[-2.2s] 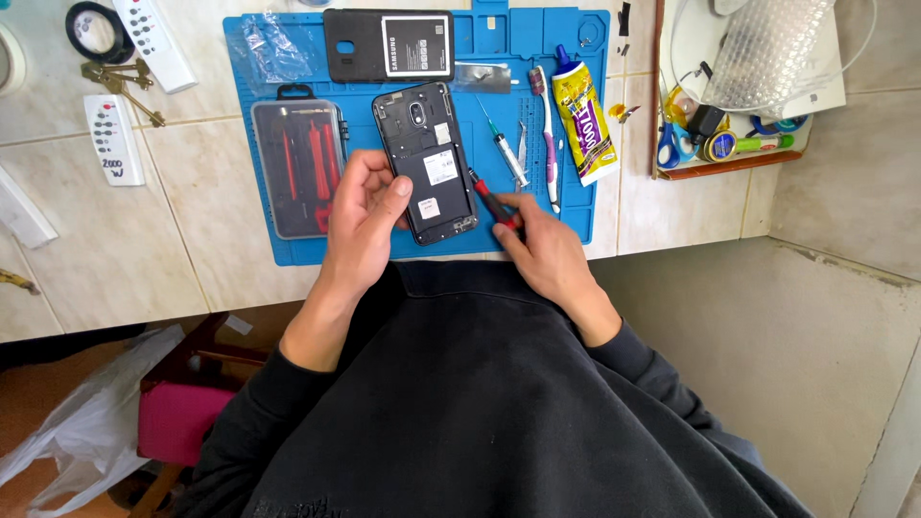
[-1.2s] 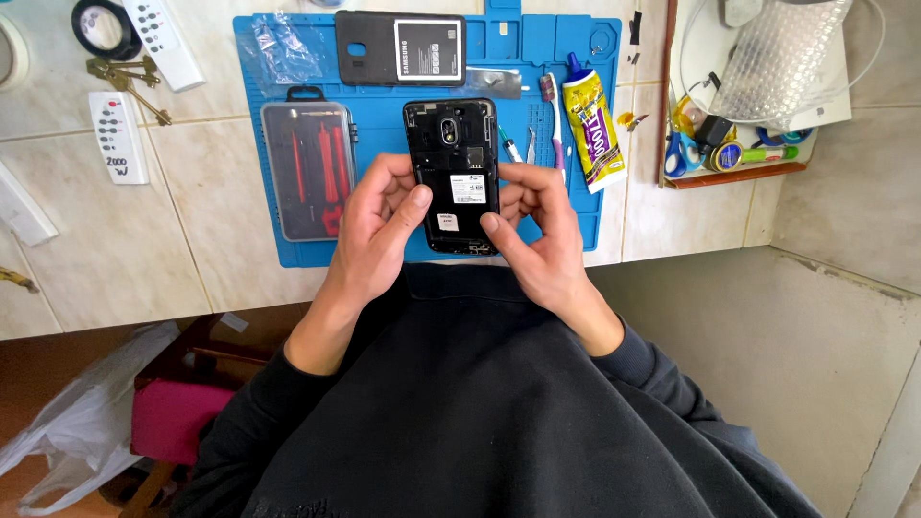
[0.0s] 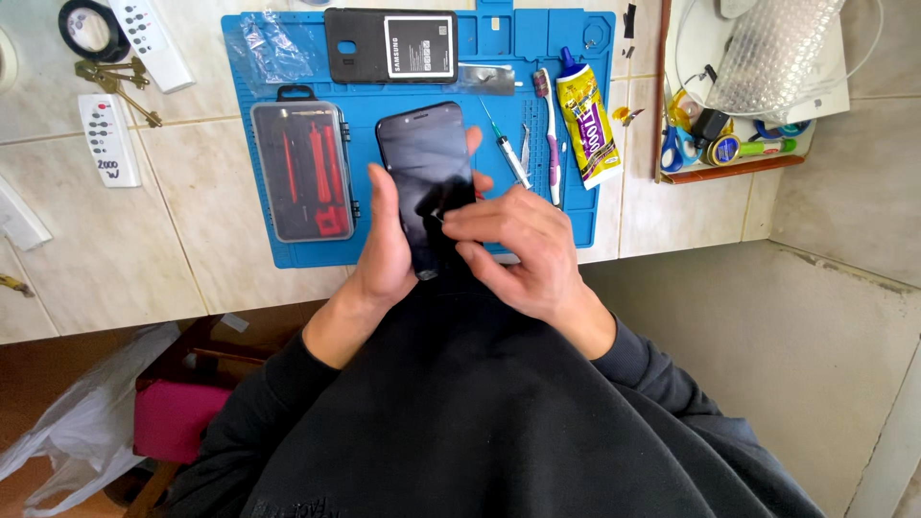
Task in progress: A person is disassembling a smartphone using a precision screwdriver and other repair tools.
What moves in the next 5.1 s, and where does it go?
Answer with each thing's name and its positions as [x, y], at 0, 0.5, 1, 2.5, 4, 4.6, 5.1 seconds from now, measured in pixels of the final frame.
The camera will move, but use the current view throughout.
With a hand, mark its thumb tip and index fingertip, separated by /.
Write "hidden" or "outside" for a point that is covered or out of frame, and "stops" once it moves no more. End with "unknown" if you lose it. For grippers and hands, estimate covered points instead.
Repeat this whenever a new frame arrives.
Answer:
black smartphone with back cover removed: [430, 187] [440, 196] [421, 179] [442, 206] stops
red and black precision screwdriver: [490, 235] [490, 235] [490, 235] [532, 143] [502, 143] stops
left hand: [375, 170]/[475, 143] [371, 158]/[491, 148] [386, 163]/[446, 138] [435, 211]/[416, 143] stops
right hand: [453, 244]/[441, 222] [482, 253]/[479, 242] [448, 265]/[451, 207] [541, 139]/[560, 131] [499, 136]/[518, 129] stops

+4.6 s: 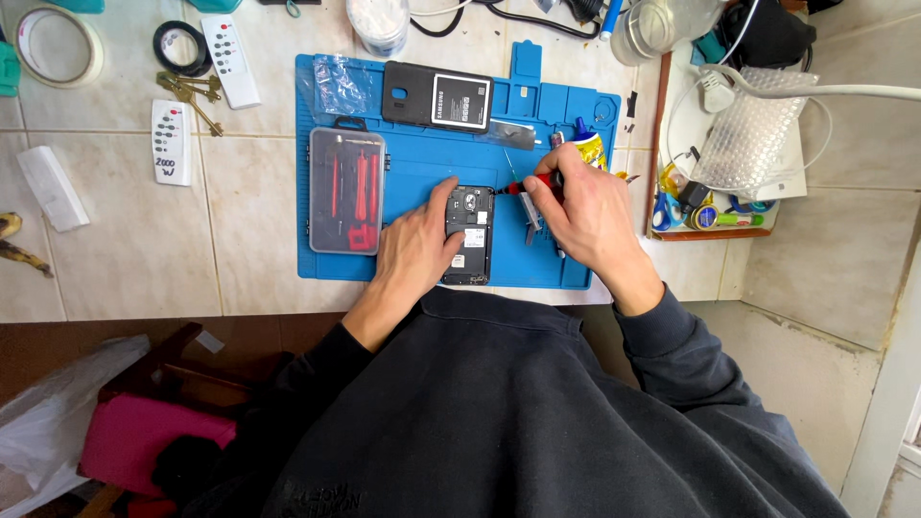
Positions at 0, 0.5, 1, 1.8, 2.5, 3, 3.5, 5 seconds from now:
right hand: [528, 179]/[544, 175] [527, 182]/[542, 178] [532, 184]/[545, 178] [529, 182]/[544, 177] [530, 182]/[543, 177] [531, 181]/[544, 177] [533, 180]/[546, 175] [509, 186]/[524, 181]

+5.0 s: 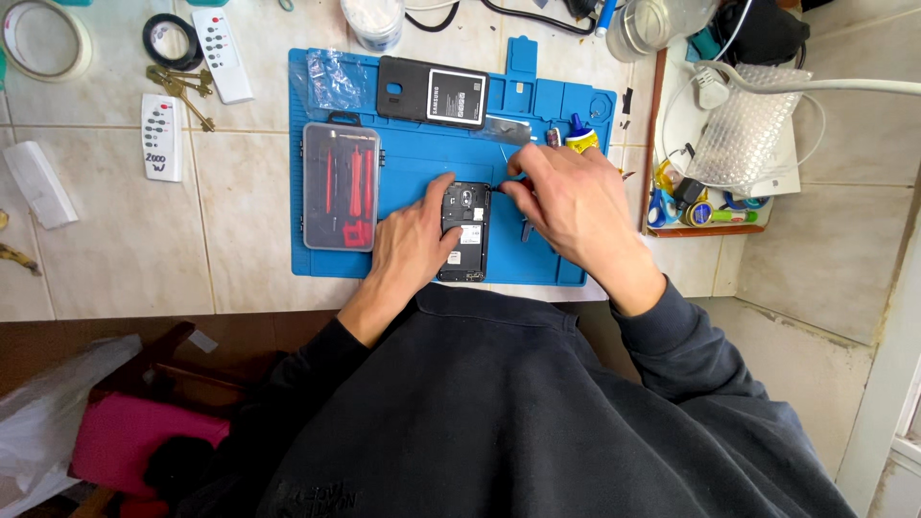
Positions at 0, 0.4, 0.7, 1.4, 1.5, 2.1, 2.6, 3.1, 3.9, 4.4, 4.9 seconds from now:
red and black precision screwdriver: [518, 186] [521, 186] [509, 184] [512, 186] [523, 187] [530, 185] [531, 185] [513, 187] [501, 189] [496, 189] [506, 191]
right hand: [505, 182]/[520, 178] [517, 181]/[530, 181] [507, 177]/[521, 171] [514, 183]/[530, 175] [520, 185]/[531, 175] [539, 185]/[549, 180] [539, 183]/[548, 179] [505, 192]/[521, 178] [498, 177]/[514, 173] [498, 191]/[512, 178] [508, 205]/[507, 170]

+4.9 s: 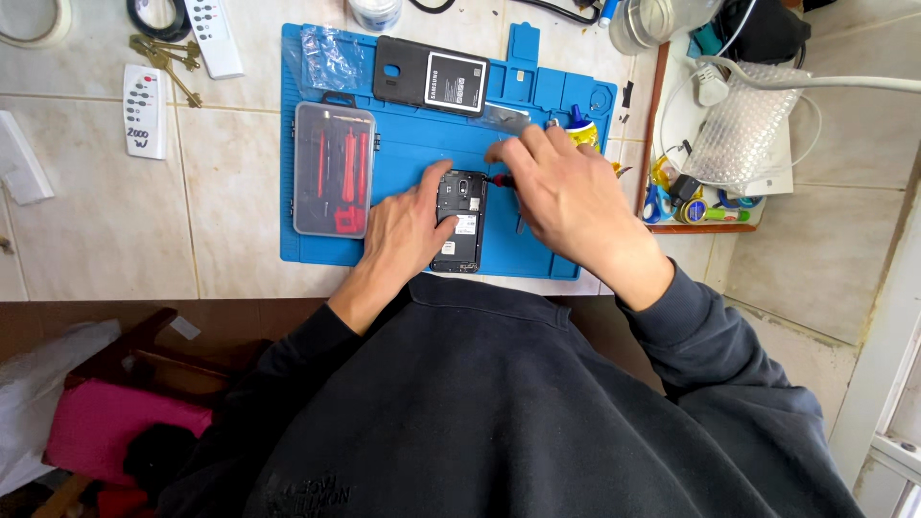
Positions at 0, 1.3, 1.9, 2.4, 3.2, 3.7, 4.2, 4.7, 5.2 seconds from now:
red and black precision screwdriver: [505, 180] [521, 177] [523, 176] [521, 177] [522, 177] [522, 180] [528, 181] [543, 180] [544, 193]
right hand: [507, 194]/[507, 158] [521, 192]/[520, 152] [520, 189]/[522, 159] [520, 185]/[522, 159] [520, 188]/[523, 156] [521, 188]/[521, 149] [525, 189]/[535, 166] [561, 184]/[564, 182] [571, 197]/[570, 196]

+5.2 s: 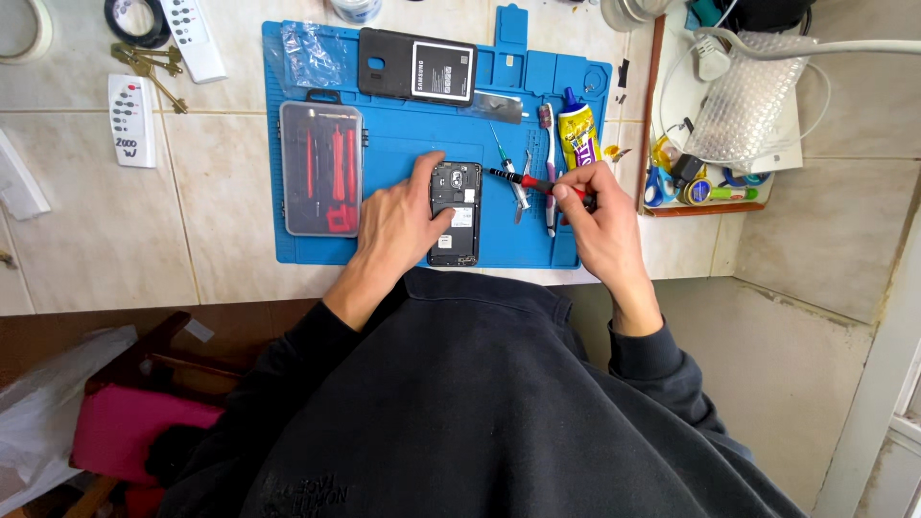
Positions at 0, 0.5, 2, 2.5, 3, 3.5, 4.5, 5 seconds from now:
red and black precision screwdriver: [535, 183] [532, 183] [529, 178] [509, 167] [483, 163] [497, 163] [511, 163] [510, 165]
right hand: [563, 185]/[562, 184] [554, 186]/[554, 184] [545, 178]/[551, 178] [511, 169]/[520, 157] [482, 153]/[504, 150] [498, 169]/[503, 152] [498, 168]/[505, 140] [510, 176]/[510, 146]

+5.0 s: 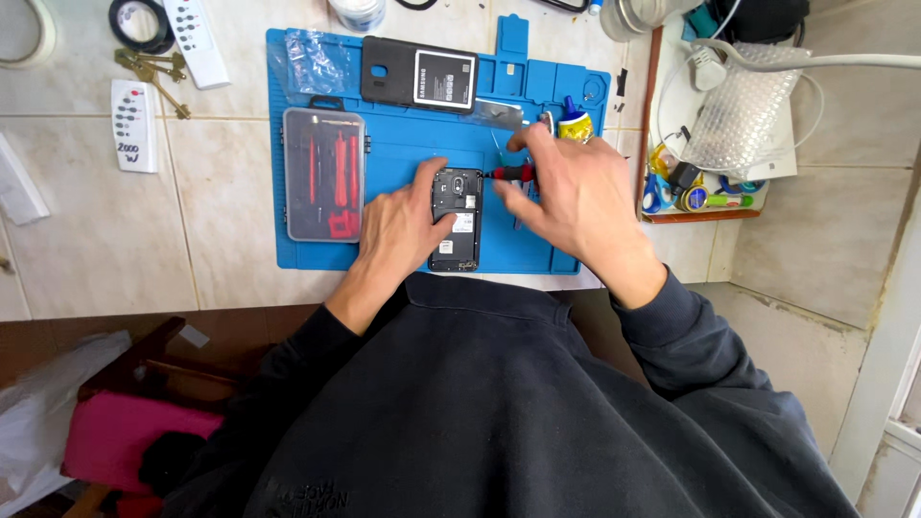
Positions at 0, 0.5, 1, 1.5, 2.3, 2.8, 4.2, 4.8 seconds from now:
red and black precision screwdriver: [514, 173] [518, 173] [525, 179] [557, 176] [454, 166] [417, 173] [411, 156] [411, 156]
metal tweezers: [530, 181] [530, 181] [530, 181] [530, 181] [530, 181] [530, 181] [515, 213] [516, 196]
left hand: [449, 220]/[442, 164] [449, 220]/[442, 164] [448, 219]/[441, 164] [458, 212]/[456, 166] [459, 201]/[442, 197] [422, 193]/[422, 157] [471, 208]/[470, 198] [442, 201]/[445, 194]
right hand: [514, 183]/[514, 153] [522, 186]/[528, 167] [531, 188]/[542, 173] [584, 189]/[588, 189] [530, 215]/[534, 206] [527, 182]/[544, 190] [518, 220]/[519, 210] [518, 200]/[521, 197]

